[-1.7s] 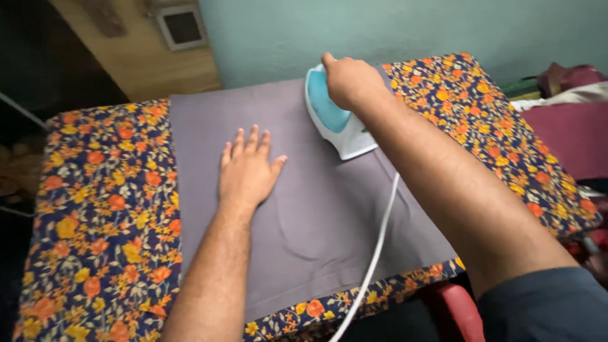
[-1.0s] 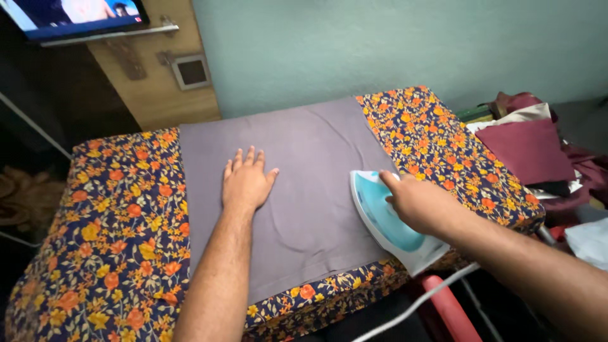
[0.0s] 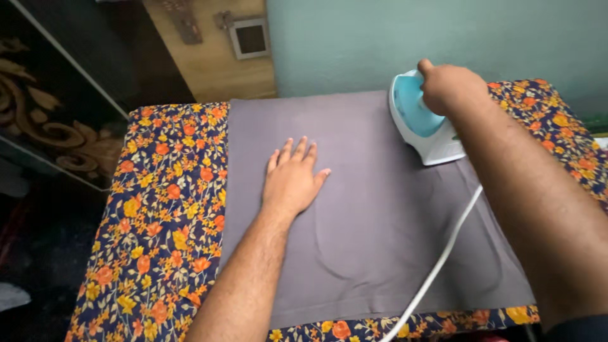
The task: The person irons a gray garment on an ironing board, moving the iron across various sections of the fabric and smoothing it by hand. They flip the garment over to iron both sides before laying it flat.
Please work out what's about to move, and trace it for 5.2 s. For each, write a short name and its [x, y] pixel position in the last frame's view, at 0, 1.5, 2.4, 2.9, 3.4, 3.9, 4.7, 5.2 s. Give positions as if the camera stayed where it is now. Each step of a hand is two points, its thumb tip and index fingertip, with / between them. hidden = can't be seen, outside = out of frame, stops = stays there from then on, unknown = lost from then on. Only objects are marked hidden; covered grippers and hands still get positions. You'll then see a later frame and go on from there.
white and turquoise iron: [424, 118] [458, 141] [470, 151] [521, 254] [455, 153] [446, 126] [522, 313] [454, 229]
left hand: [327, 173]/[312, 144] [321, 170]/[305, 144] [320, 171]/[305, 144] [329, 168]/[314, 143] [319, 170]/[304, 144] [324, 169]/[311, 142] [316, 160]/[304, 139] [414, 210]/[402, 184]
right hand: [428, 90]/[424, 70] [460, 113]/[457, 95] [467, 124]/[467, 101] [518, 228]/[512, 195] [456, 127]/[453, 107] [445, 99]/[446, 78] [517, 281]/[508, 234] [475, 190]/[476, 162]

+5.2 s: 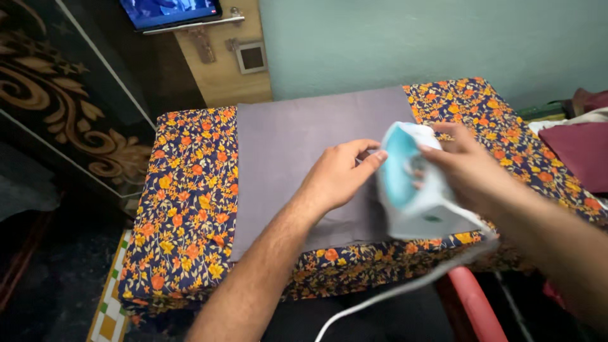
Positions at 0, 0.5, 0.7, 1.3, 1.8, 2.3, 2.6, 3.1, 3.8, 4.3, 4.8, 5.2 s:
white and turquoise iron: [416, 181] [359, 192] [330, 185] [360, 183] [391, 193] [417, 196] [423, 191] [414, 195] [402, 119] [384, 114] [401, 188] [395, 181]
left hand: [381, 158]/[374, 147] [370, 175]/[365, 158] [331, 168]/[330, 147] [365, 167]/[365, 148] [394, 186]/[399, 165] [420, 191]/[433, 172] [421, 182]/[434, 162] [415, 189]/[428, 169] [407, 100]/[408, 90] [385, 93]/[387, 88] [398, 166]/[395, 152] [394, 161]/[385, 141]
right hand: [426, 147]/[429, 131] [411, 153]/[388, 149] [409, 214]/[408, 188] [425, 254]/[421, 244] [473, 216]/[482, 222] [474, 220]/[475, 220] [476, 224]/[476, 222] [470, 226]/[466, 222] [475, 229]/[471, 225] [468, 232]/[466, 227] [481, 236]/[484, 233] [463, 165]/[467, 169]

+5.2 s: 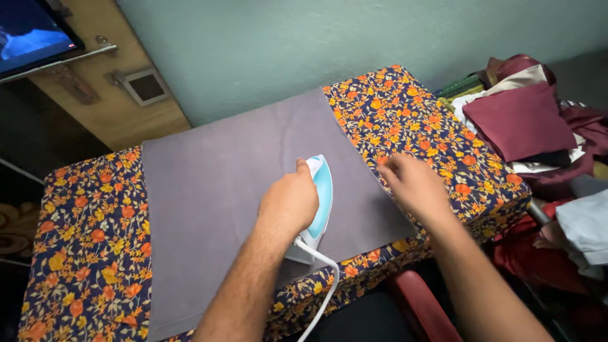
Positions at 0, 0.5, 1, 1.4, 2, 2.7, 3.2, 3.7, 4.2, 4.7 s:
white and turquoise iron: [313, 206] [314, 192] [312, 138] [314, 151] [311, 133] [286, 189] [272, 120] [272, 124] [289, 235] [238, 155]
left hand: [304, 186]/[294, 161] [316, 173]/[306, 147] [309, 118]/[308, 105] [307, 133]/[307, 114] [304, 106]/[305, 103] [274, 166]/[265, 147] [256, 98]/[255, 92] [260, 103]/[263, 100] [287, 216]/[272, 189] [221, 131]/[217, 122]
right hand: [381, 170]/[387, 170] [355, 151]/[362, 154] [354, 154]/[362, 158] [354, 155]/[361, 158] [357, 152]/[366, 155] [350, 155]/[360, 154] [315, 189]/[318, 153] [318, 185]/[322, 147] stops

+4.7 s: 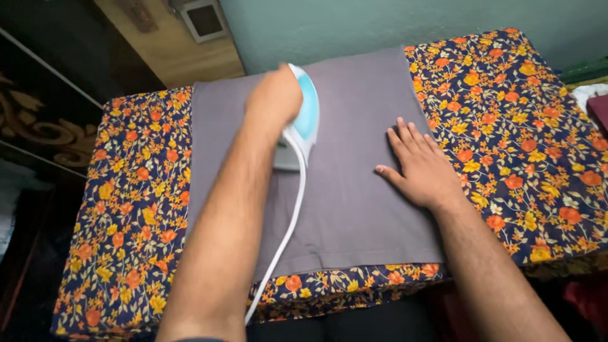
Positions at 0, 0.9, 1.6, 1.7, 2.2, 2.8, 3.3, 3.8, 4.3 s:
white and turquoise iron: [297, 117] [303, 192] [253, 126] [247, 113] [247, 105] [261, 262] [215, 121] [217, 115] [197, 273]
left hand: [285, 86]/[281, 75] [292, 169]/[289, 142] [236, 98]/[234, 89] [229, 85]/[229, 81] [232, 80]/[237, 78] [243, 236]/[230, 205] [194, 96]/[194, 89] [197, 89]/[202, 85] [176, 257]/[153, 216]

